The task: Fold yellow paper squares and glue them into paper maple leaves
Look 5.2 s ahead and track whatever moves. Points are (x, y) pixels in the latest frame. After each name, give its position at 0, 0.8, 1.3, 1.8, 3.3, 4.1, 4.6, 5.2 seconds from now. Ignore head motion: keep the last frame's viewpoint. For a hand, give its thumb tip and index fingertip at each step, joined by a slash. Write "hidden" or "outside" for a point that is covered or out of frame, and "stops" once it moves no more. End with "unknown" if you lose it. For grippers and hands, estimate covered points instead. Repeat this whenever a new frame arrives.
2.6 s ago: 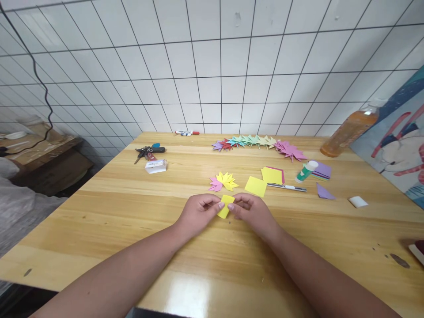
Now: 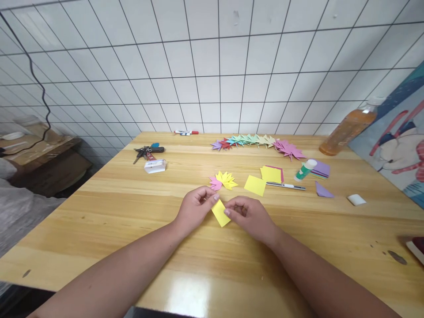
folded yellow paper piece: (221, 213) (218, 195) (216, 193) (211, 188) stops
slim metal knife: (286, 185) (286, 185) (286, 187) hidden (230, 194) stops
left hand: (220, 196)/(217, 200) (222, 199)/(224, 196) (220, 197)/(223, 192) (215, 191)/(217, 186) (212, 189)/(214, 184) (216, 191)/(218, 187) stops
right hand: (227, 210)/(225, 212) (272, 185)/(271, 178) (285, 190)/(287, 184) unknown

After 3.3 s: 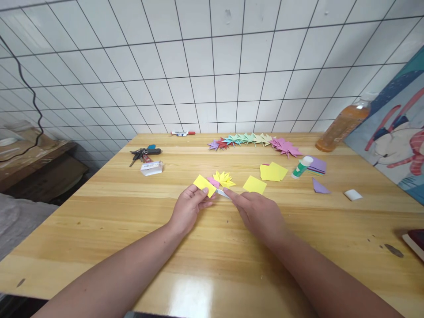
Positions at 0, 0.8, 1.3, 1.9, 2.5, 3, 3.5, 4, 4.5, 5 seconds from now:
folded yellow paper piece: (205, 185) (205, 187) (205, 187) (207, 188) (205, 190) (207, 191) (208, 193) (210, 194) (211, 195) (213, 196)
left hand: (209, 189)/(211, 184) (213, 191)/(216, 187) (214, 193)/(216, 187) (215, 193)/(217, 188) (206, 186)/(213, 183) (213, 191)/(216, 189) (214, 192)/(218, 188) (216, 194)/(220, 189) (217, 195)/(221, 191) (214, 192)/(220, 190)

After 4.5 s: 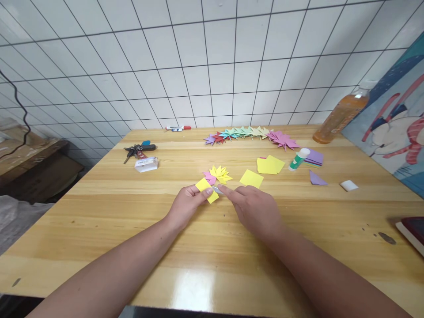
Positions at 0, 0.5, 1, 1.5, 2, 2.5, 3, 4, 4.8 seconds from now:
folded yellow paper piece: (207, 190) (209, 191) (210, 191) (210, 193) (211, 195) (213, 197) stops
slim metal knife: (219, 191) (221, 191) (221, 191) (222, 191) (222, 190) (222, 190) (222, 189) (248, 185) (252, 180)
left hand: (212, 190)/(217, 185) (210, 187)/(215, 185) (210, 187)/(216, 185) (211, 188)/(217, 186) (213, 189)/(218, 189) (215, 193)/(220, 192) stops
right hand: (237, 199)/(220, 186) (237, 199)/(220, 186) (237, 197)/(222, 186) (238, 198)/(223, 186) (238, 197)/(222, 185) (237, 197)/(223, 185) (238, 197)/(223, 185) (252, 186)/(247, 181) (262, 182)/(254, 178)

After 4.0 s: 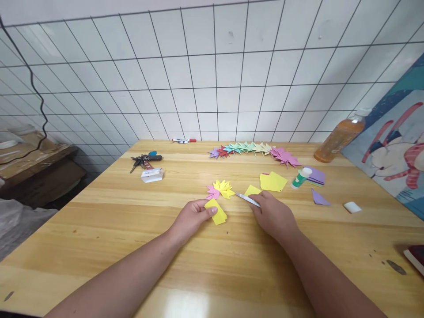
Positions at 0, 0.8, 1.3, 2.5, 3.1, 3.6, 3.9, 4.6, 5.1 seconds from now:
folded yellow paper piece: (215, 212) (216, 213) (222, 226) (218, 207) (220, 211) (218, 221) stops
cut-off yellow paper half: (219, 213) (221, 211) (226, 216) (264, 188) stops
slim metal knife: (252, 201) (256, 196) (262, 198) stops
left hand: (219, 209)/(222, 211) (220, 209)/(222, 209) (225, 220)/(226, 216) (215, 214)/(214, 213) (213, 218)/(218, 216) (226, 221)/(222, 227) (224, 219)/(221, 225) stops
right hand: (256, 202)/(251, 197) (265, 198)/(257, 194) (233, 215)/(231, 223) (234, 210)/(228, 215) (231, 212)/(231, 221) (226, 222)/(227, 229) (227, 221)/(225, 225) (227, 223)/(228, 226) (227, 222)/(224, 222)

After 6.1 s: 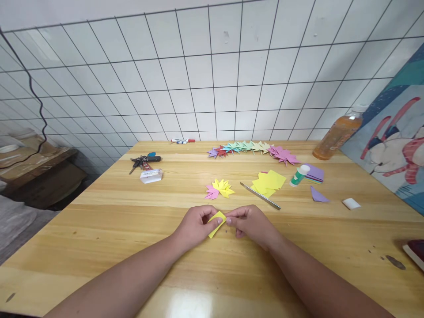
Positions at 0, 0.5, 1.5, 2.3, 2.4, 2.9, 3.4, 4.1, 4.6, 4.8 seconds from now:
folded yellow paper piece: (217, 222) (219, 223) (220, 226) (220, 226) (220, 226) (221, 226) (222, 229) (223, 235) (229, 236) (229, 231)
right hand: (226, 220)/(223, 220) (226, 220)/(225, 222) (223, 224)/(229, 223) (226, 222)/(227, 224) (226, 223)/(227, 224) (225, 227)/(226, 219) (225, 225)/(228, 227) (227, 225)/(226, 230) (229, 228)/(228, 224) (229, 224)/(227, 226)

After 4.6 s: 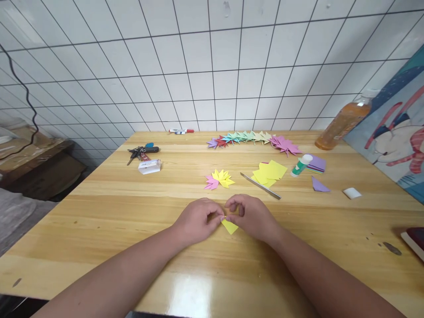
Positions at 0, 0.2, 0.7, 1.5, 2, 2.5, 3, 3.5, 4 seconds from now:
folded yellow paper piece: (229, 225) (228, 220) (229, 222) (237, 228) (233, 220) (231, 216) (229, 219) (235, 219) (232, 216)
green and white glue stick: (301, 165) (301, 165) (301, 165) (301, 165) (301, 165) (301, 165) (300, 166) (268, 187) (242, 213)
left hand: (222, 217)/(223, 220) (221, 215)/(221, 218) (223, 217)/(223, 220) (221, 221)/(233, 223) (226, 227)/(231, 228) (227, 220)/(227, 223) (226, 231)/(227, 231) (234, 245)/(239, 230) (238, 253)/(240, 230)
right hand: (229, 217)/(228, 213) (228, 214)/(227, 215) (230, 216)/(228, 217) (234, 222)/(237, 222) (232, 218)/(227, 206) (283, 172)/(282, 162) (291, 170)/(308, 159) (262, 186)/(262, 186) (235, 213)/(240, 214)

